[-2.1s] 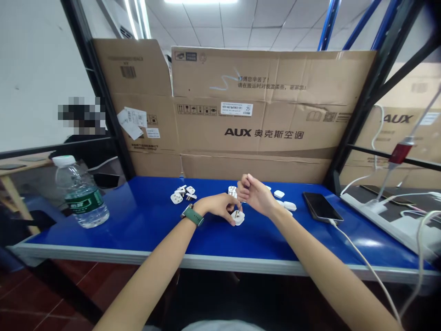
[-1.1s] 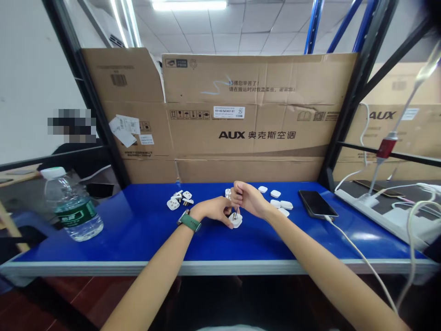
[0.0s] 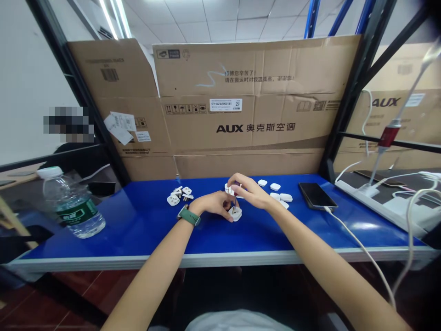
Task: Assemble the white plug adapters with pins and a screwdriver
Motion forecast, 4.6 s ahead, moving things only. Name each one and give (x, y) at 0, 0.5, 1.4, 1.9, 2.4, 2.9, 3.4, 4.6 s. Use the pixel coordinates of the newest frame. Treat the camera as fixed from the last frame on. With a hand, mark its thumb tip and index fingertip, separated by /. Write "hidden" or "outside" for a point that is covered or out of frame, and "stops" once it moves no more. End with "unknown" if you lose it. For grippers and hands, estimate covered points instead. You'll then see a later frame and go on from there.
assembled white plug: (235, 213) (235, 214) (225, 190) (221, 193) stops
white plug base with pins: (187, 190) (187, 190) (187, 190) (187, 190) (198, 188) (210, 185) (224, 182) (224, 192)
white plug cover: (262, 183) (262, 183) (261, 183) (261, 183) (255, 189) (252, 184) (247, 172) (234, 190)
left hand: (234, 223)/(238, 210) (234, 222)/(239, 210) (227, 198)/(226, 188) (222, 196)/(223, 189) (194, 192)/(191, 188) (190, 192)/(191, 188) (226, 185)/(228, 174) (234, 199)/(235, 188)
right hand: (232, 189)/(228, 189) (232, 187)/(226, 187) (255, 165)/(253, 165) (262, 187)/(259, 182) (255, 194)/(253, 188) (251, 185)/(250, 182) (251, 168)/(242, 171) (239, 191)/(231, 190)

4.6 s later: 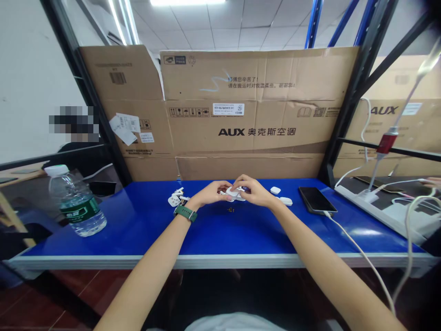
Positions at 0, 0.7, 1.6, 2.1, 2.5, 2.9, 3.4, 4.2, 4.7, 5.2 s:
white plug base with pins: (225, 194) (230, 192) (233, 188) (232, 189) (236, 203) (235, 218) (235, 218) (231, 214) stops
white plug cover: (234, 192) (233, 190) (233, 185) (233, 187) (235, 207) (235, 223) (235, 223) (232, 218) stops
left hand: (234, 201)/(236, 191) (235, 200)/(235, 185) (233, 189)/(232, 186) (234, 189)/(230, 191) (228, 184)/(229, 188) (224, 193)/(224, 195) (232, 221)/(227, 213) stops
right hand: (239, 194)/(231, 192) (236, 194)/(233, 190) (238, 190)/(232, 187) (238, 189)/(233, 188) (237, 201)/(235, 200) (238, 215)/(238, 215) (234, 210)/(232, 209) (235, 207)/(230, 206) (236, 210)/(231, 211) (236, 211)/(231, 211)

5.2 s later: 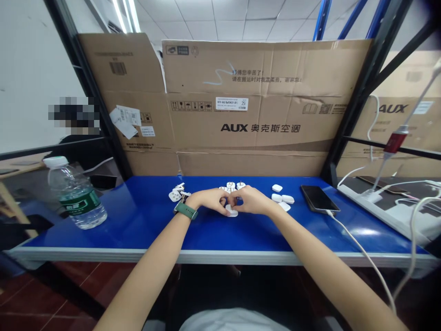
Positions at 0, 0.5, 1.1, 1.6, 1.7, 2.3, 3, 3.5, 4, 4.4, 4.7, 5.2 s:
small screwdriver: hidden hidden (243, 201) (234, 200) (234, 200) (234, 199) (236, 194) (237, 192) (238, 192) (238, 191) (237, 191) (250, 176)
white plug base with pins: (232, 210) (232, 210) (235, 211) (234, 211) (234, 210) (234, 211) (235, 212) (236, 210) (236, 211) (236, 211) (236, 211) (235, 201)
left hand: (230, 218)/(230, 208) (231, 217)/(229, 209) (232, 218)/(234, 210) (232, 219)/(234, 210) (232, 220)/(235, 210) (232, 219)/(235, 210) (232, 219)/(233, 210) (232, 218)/(233, 210) (233, 218)/(233, 210) (233, 218)/(233, 210) (233, 218)/(233, 210) (231, 209)/(231, 200)
right hand: (237, 208)/(233, 207) (236, 208)/(234, 207) (248, 174)/(254, 183) (242, 177)/(249, 188) (242, 177)/(248, 189) (239, 177)/(246, 188) (236, 177)/(234, 183) (236, 179)/(233, 179) (237, 182)/(228, 178) (236, 179)/(230, 180) (236, 183)/(229, 175) (256, 164)/(253, 159)

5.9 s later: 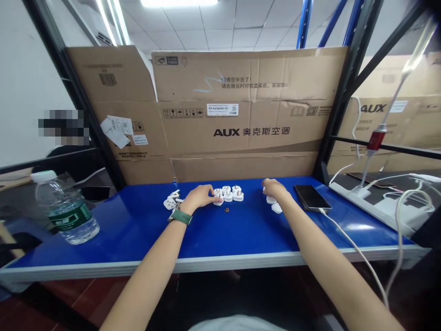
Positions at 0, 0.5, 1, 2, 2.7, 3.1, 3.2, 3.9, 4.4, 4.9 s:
white plug base with pins: (174, 194) hidden hidden (227, 190) (229, 191) (228, 186) (229, 187) (231, 188) (229, 206) (222, 215)
white plug cover: (265, 189) (256, 191) (250, 191) (236, 184) (231, 188) (231, 186) (231, 185) (231, 185) (229, 211) (222, 220)
left hand: (221, 198)/(212, 196) (185, 188)/(180, 188) (186, 191)/(184, 188) (233, 200)/(232, 185) (234, 200)/(231, 182) (232, 189)/(229, 182) (231, 185)/(229, 182) (230, 187)/(228, 189) (232, 201)/(219, 212) (228, 211)/(215, 218)
right hand: (265, 193)/(262, 187) (257, 196)/(256, 190) (250, 194)/(248, 187) (236, 190)/(234, 182) (232, 195)/(230, 190) (233, 192)/(228, 185) (234, 190)/(228, 184) (237, 190)/(229, 187) (234, 196)/(233, 199) (230, 209)/(227, 208)

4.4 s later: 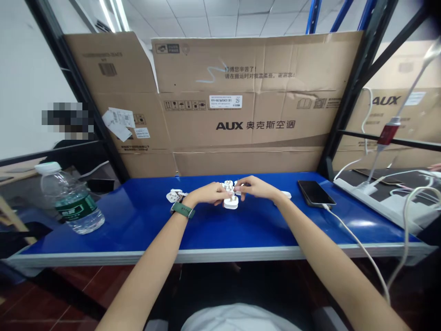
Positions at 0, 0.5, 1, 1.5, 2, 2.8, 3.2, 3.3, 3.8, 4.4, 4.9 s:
white plug base with pins: (231, 200) (224, 209) (227, 211) stops
white plug cover: (231, 205) (224, 214) (227, 216) (227, 216) (229, 214) stops
left hand: (234, 195)/(221, 206) (230, 205)/(217, 212) (231, 203)/(217, 210) (223, 219)/(225, 208) (229, 219)/(226, 206) (228, 219)/(227, 206) (228, 219)/(229, 206) (228, 219)/(230, 206) (228, 219)/(232, 206) (228, 219)/(227, 207) (228, 219)/(227, 206)
right hand: (236, 191)/(235, 194) (232, 203)/(228, 202) (237, 196)/(233, 195) (229, 204)/(230, 203) (232, 207)/(229, 206) (234, 209)/(229, 210) (234, 210)/(229, 210) (234, 210)/(228, 210) (235, 210)/(229, 210) stops

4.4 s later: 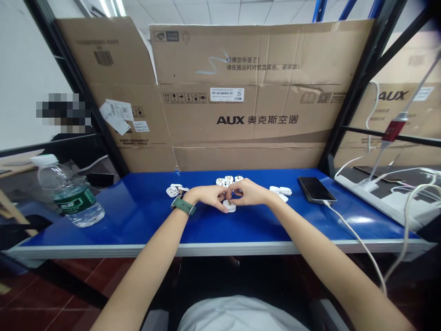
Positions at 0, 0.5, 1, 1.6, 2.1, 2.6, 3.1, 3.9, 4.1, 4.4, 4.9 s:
right hand: (234, 202)/(229, 201) (233, 203)/(230, 202) (233, 203)/(230, 203) (229, 198)/(231, 200) (233, 203)/(231, 203) (233, 202)/(231, 203) (232, 202)/(231, 203) (246, 161)/(251, 174) (242, 166)/(248, 177) (240, 168)/(247, 179) (232, 179)/(230, 181)

